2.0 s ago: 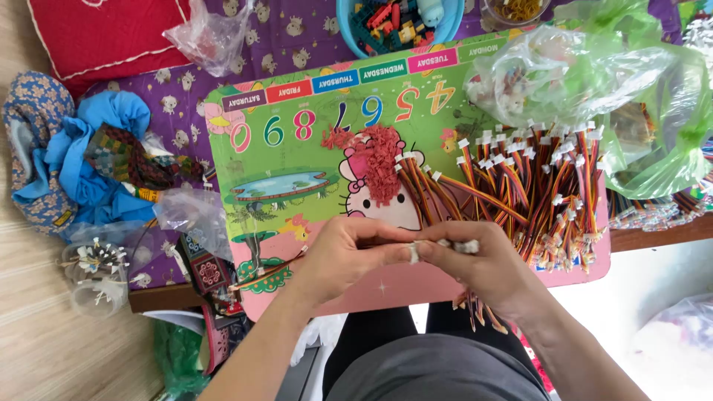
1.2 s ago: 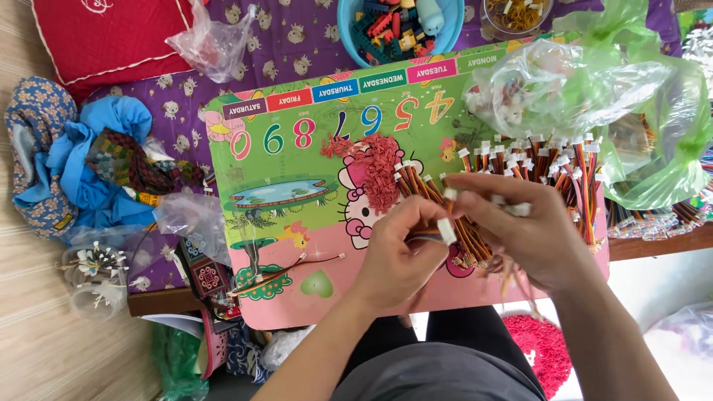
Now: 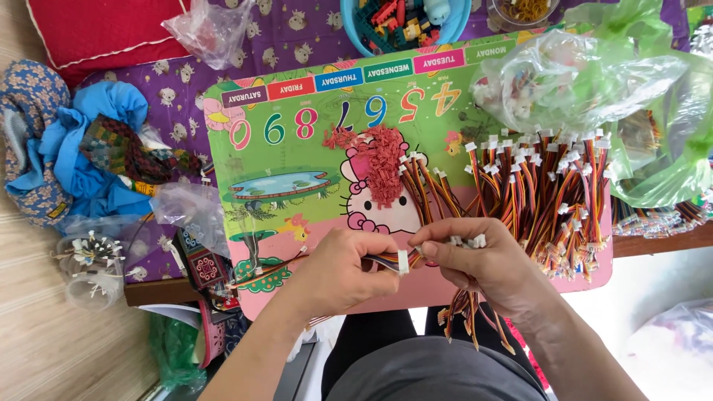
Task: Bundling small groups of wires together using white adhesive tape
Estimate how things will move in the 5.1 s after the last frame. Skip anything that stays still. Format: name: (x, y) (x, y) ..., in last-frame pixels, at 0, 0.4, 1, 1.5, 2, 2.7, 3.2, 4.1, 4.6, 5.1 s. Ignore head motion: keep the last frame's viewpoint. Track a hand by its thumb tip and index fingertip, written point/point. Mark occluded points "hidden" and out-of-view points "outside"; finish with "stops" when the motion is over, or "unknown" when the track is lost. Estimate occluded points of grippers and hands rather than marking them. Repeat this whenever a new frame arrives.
multicolored cable with wide white connector: (394, 262) (343, 157) (389, 222) (390, 243) (393, 259) (395, 264) (400, 257) (479, 182) (395, 246) (364, 180)
bunch of red-yellow wires with white plugs: (468, 292) (453, 293) (448, 287) (453, 297) (456, 303) (456, 309) (462, 303) (527, 277) (496, 275) (469, 286)
red-yellow wire with white plugs: (410, 261) (357, 270) (284, 266) (276, 273) (285, 267) (290, 263) (347, 251) hidden hidden hidden
red-yellow wire with white plugs: hidden hidden hidden hidden hidden hidden hidden hidden (428, 240) (382, 260)
left hand: (403, 280)/(405, 276) (354, 169)/(350, 162) (390, 227)/(408, 208) (391, 254)/(404, 236) (376, 255)/(409, 236) (376, 259)/(413, 239) (399, 257)/(415, 239) (493, 187)/(487, 196) (414, 260)/(422, 259) (359, 188)/(359, 176)
right hand: (423, 249)/(414, 241) (405, 249)/(399, 240) (399, 227)/(398, 227) (412, 243)/(415, 215) (413, 243)/(401, 247) (416, 249)/(410, 267) (416, 253)/(404, 260) (566, 206)/(567, 216) (460, 219)/(451, 205) (432, 236)/(423, 229)

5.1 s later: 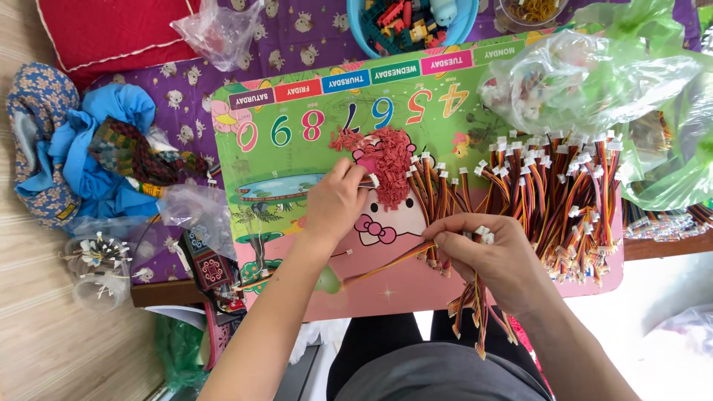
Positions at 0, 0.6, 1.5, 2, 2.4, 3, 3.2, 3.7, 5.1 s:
multicolored cable with wide white connector: (369, 182) (369, 176) (386, 187) (398, 242) (399, 259) (406, 260) (413, 262) (417, 221) (356, 170)
bunch of red-yellow wires with white plugs: (477, 290) (467, 286) (451, 278) (458, 284) (468, 306) (484, 303) (483, 308) (500, 300) (472, 297)
red-yellow wire with white plugs: (388, 263) (377, 245) (382, 227) (409, 229) (395, 238) (395, 248) (392, 250) (433, 259) hidden
left hand: (364, 190)/(364, 178) (366, 185)/(367, 173) (388, 193)/(391, 184) (404, 244)/(418, 221) (403, 249)/(413, 234) (413, 271)/(425, 243) (416, 266)/(422, 245) (438, 249)/(430, 225) (364, 179)/(358, 171)
right hand: (438, 239)/(429, 232) (424, 232)/(422, 229) (409, 217)/(404, 218) (416, 230)/(409, 228) (419, 241)/(410, 250) (429, 249)/(420, 247) (422, 252)/(413, 254) (484, 236)/(468, 232) (418, 243)/(415, 244)

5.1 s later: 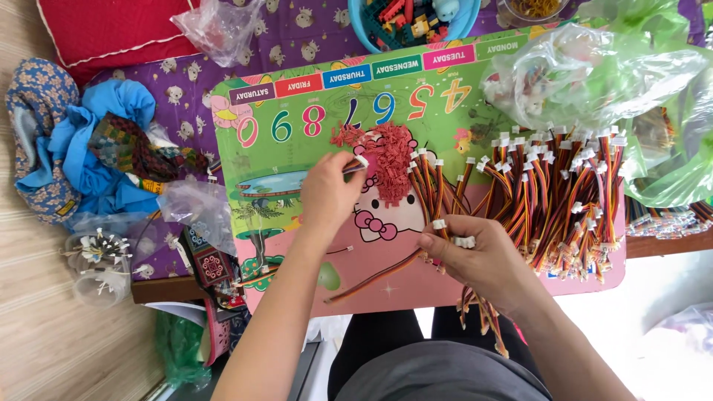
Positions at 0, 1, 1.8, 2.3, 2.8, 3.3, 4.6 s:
multicolored cable with wide white connector: (356, 165) (407, 227) (405, 245) (412, 250) (414, 255) (426, 254) (360, 181)
bunch of red-yellow wires with white plugs: (474, 292) (468, 291) (474, 302) (484, 301) (487, 300) (490, 302) (485, 291)
red-yellow wire with white plugs: (377, 275) (410, 251) (423, 236) (388, 241) (394, 245) (396, 243) hidden
left hand: (365, 174)/(359, 166) (414, 236)/(422, 222) (408, 248)/(422, 230) (404, 247)/(425, 232) (428, 285)/(433, 235) (432, 258)/(431, 238) (364, 195)/(362, 182)
right hand: (420, 237)/(416, 238) (428, 226)/(424, 228) (430, 237)/(421, 239) (429, 240)/(422, 243) (434, 238)/(426, 240) (433, 252)/(427, 264) (434, 236)/(430, 233)

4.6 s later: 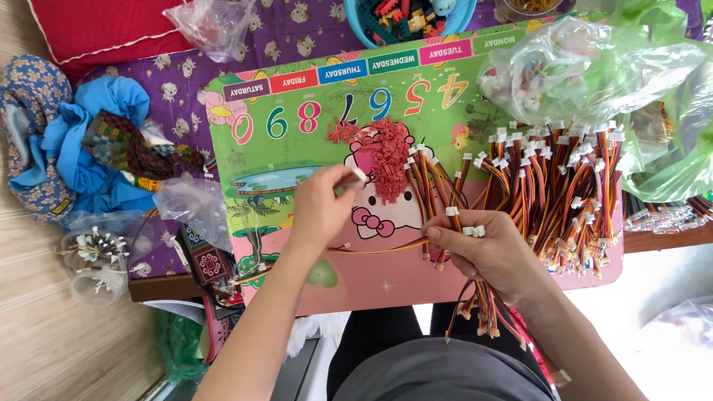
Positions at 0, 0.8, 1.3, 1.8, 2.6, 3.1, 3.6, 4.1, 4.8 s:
multicolored cable with wide white connector: (355, 177) (406, 238) (404, 243) (406, 255) (433, 235) (450, 184) (408, 227) (362, 282) (275, 256)
bunch of red-yellow wires with white plugs: (481, 287) (467, 289) (478, 288) (475, 297) (484, 287) (515, 279) (443, 257) (362, 264) (268, 242)
red-yellow wire with white plugs: (377, 250) (391, 231) (413, 227) (372, 229) (396, 233) hidden hidden hidden hidden
left hand: (360, 192)/(358, 179) (410, 237)/(421, 222) (402, 241)/(419, 225) (409, 246)/(429, 227) (441, 242)/(439, 219) (461, 198)/(461, 204) (447, 234)/(433, 226) (400, 298)/(377, 292) (270, 265)/(272, 259)
right hand: (430, 233)/(426, 230) (421, 231)/(419, 233) (426, 228)/(424, 215) (426, 238)/(417, 243) (454, 224)/(441, 236) (538, 196)/(545, 218) (452, 185)/(446, 186) (382, 218)/(379, 225) (375, 301)/(382, 300)

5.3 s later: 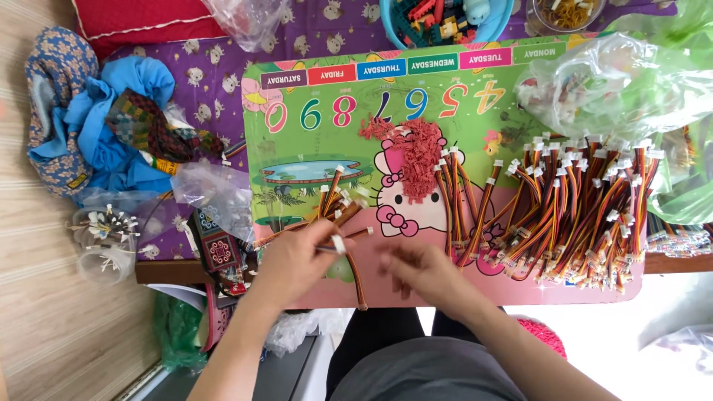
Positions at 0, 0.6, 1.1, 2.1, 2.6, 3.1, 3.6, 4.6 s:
multicolored cable with wide white connector: (333, 245) (382, 159) (396, 154) (424, 186) (430, 214) (431, 218) (431, 233) (412, 239)
red-yellow wire with white plugs: hidden (384, 250) (396, 251) (427, 213) (417, 204) (391, 200) (400, 211) (388, 234)
left hand: (339, 251)/(340, 241) (390, 170)/(388, 160) (396, 167)/(391, 161) (421, 193)/(420, 181) (437, 205)/(448, 184) (432, 222)/(447, 202) (431, 223)/(455, 211) (427, 257)/(430, 217)
right hand: (380, 261)/(375, 252) (427, 240)/(423, 240) (430, 207)/(426, 211) (430, 180)/(423, 184) (445, 198)/(437, 199) (455, 212)/(446, 201) (451, 214)/(441, 219) (427, 241)/(420, 246)

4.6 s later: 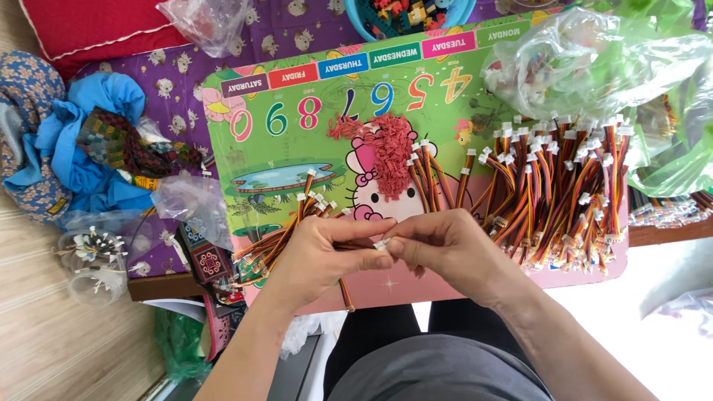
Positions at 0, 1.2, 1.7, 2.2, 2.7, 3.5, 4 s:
multicolored cable with wide white connector: (377, 245) (369, 153) (367, 157) (371, 165) (380, 192) (393, 219) (392, 233)
red-yellow wire with white plugs: hidden (378, 237) (372, 236) (359, 222) (370, 244) (386, 209) (378, 215)
left hand: (391, 263)/(394, 221) (360, 156)/(362, 145) (359, 166)/(365, 154) (380, 178)/(383, 173) (400, 201)/(407, 188) (402, 216)/(408, 197) (399, 227)/(409, 209)
right hand: (390, 247)/(384, 252) (413, 186)/(409, 181) (408, 189)/(403, 186) (392, 188)/(389, 188) (405, 197)/(399, 196) (416, 203)/(412, 189) (416, 213)/(407, 220)

